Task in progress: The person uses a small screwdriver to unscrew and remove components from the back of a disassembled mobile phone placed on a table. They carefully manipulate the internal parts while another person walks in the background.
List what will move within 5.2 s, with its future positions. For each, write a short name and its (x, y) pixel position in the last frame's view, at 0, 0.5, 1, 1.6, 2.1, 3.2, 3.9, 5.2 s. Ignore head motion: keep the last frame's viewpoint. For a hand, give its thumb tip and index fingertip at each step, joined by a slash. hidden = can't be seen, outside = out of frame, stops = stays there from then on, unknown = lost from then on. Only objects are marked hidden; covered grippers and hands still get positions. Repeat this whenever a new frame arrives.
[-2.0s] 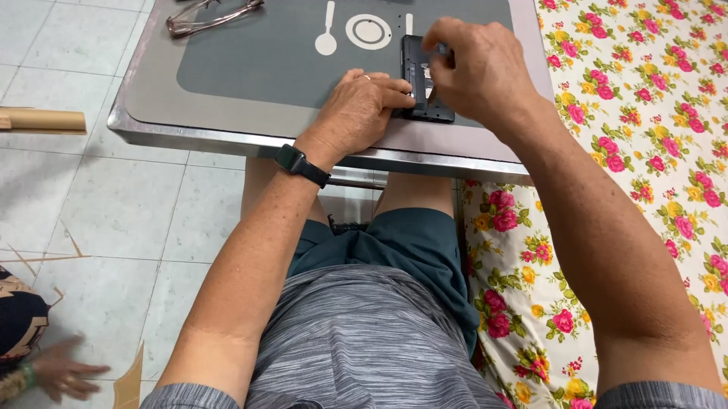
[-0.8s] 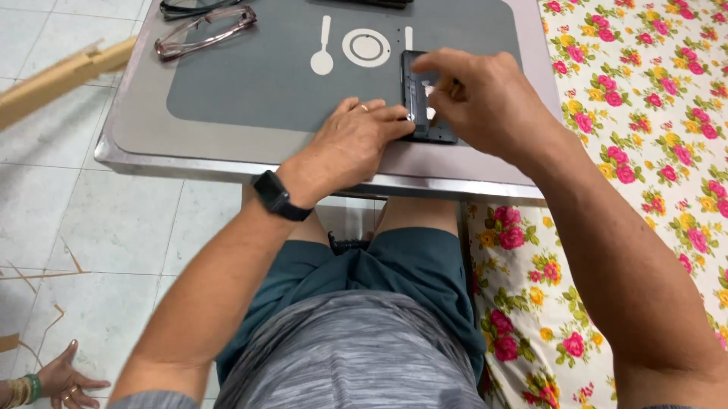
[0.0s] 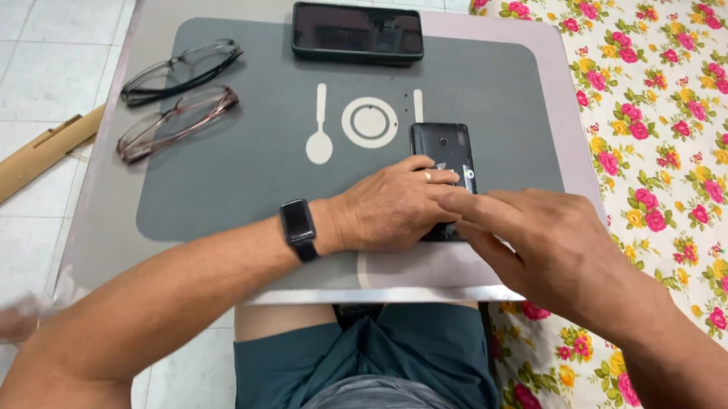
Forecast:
left hand: (435, 208)/(439, 223) (426, 205)/(442, 209) (414, 205)/(447, 202) (408, 205)/(439, 199) (416, 202)/(438, 198) (417, 200)/(435, 199) (423, 194)/(434, 197) (421, 202)/(417, 214)
right hand: (469, 218)/(444, 202) (476, 254)/(438, 240) (472, 227)/(452, 211) (475, 232)/(447, 226) (475, 240)/(436, 234) (469, 232)/(436, 221) (463, 209)/(493, 209) (469, 221)/(458, 202)

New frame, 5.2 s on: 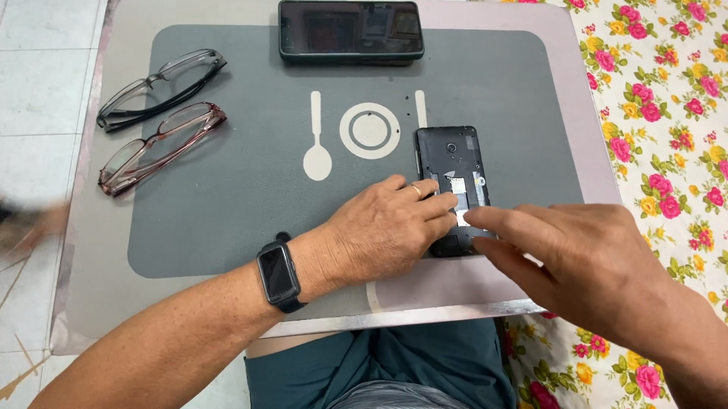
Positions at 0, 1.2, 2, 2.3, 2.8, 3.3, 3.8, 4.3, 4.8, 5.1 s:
small brass screwdriver: hidden hidden hidden hidden hidden hidden (484, 65) (466, 76) (460, 77) (460, 78)
left hand: (431, 216)/(427, 228) (428, 217)/(434, 222) (427, 219)/(439, 221) (431, 222)/(435, 223) (431, 222)/(442, 217) (430, 222)/(445, 218) (439, 222)/(449, 214) (434, 215)/(438, 219) stops
right hand: (485, 241)/(474, 221) (480, 242)/(459, 224) (477, 242)/(443, 222) (467, 249)/(460, 232) (485, 247)/(463, 217) (525, 51)/(549, 40) (476, 64)/(490, 60) (460, 73)/(469, 35) stops

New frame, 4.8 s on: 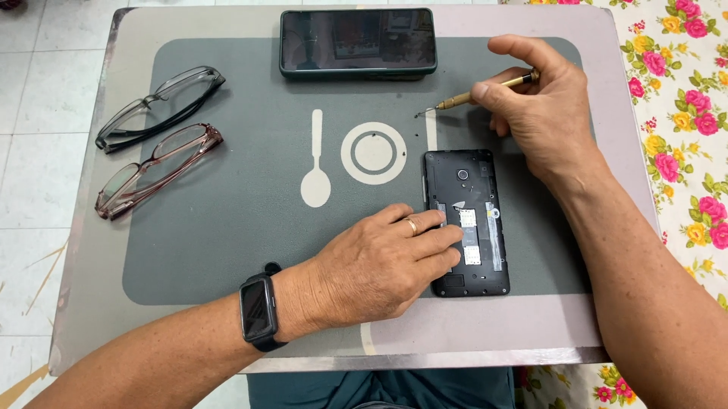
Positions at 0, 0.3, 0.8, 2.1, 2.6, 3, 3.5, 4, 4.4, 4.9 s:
small brass screwdriver: (480, 93) (479, 95) hidden (582, 198) (576, 200) (572, 202) (571, 199) (535, 174) (533, 178) (522, 178)
left hand: (435, 259)/(448, 257) (436, 256)/(446, 259) (433, 253)/(448, 256) (447, 265)/(448, 261) stops

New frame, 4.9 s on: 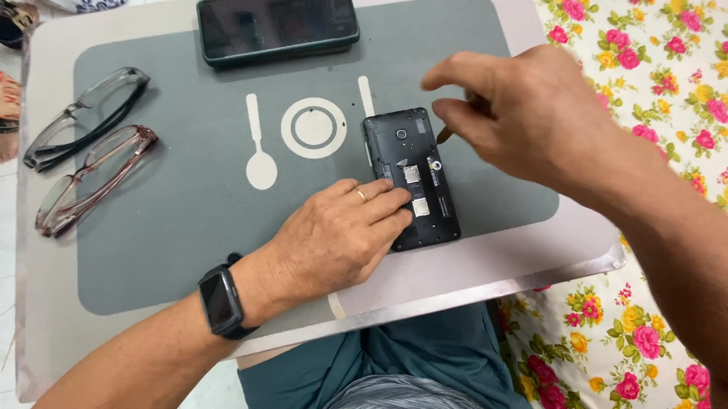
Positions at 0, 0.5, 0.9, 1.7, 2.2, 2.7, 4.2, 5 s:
small brass screwdriver: (453, 125) (432, 104) (424, 94) (427, 96) (435, 111) (430, 107) (430, 102) (429, 110)
left hand: (398, 223)/(405, 214) (419, 244)/(419, 207) (421, 235)/(421, 198) (421, 242)/(428, 208) (421, 242)/(428, 207) (424, 248)/(429, 208) (451, 263)/(430, 206) (447, 262)/(430, 206)
right hand: (444, 103)/(431, 77) (434, 88)/(398, 55) (429, 78)/(406, 43) (424, 74)/(406, 37) (438, 79)/(417, 50) (434, 84)/(408, 53) (431, 93)/(410, 65) (428, 84)/(414, 46)

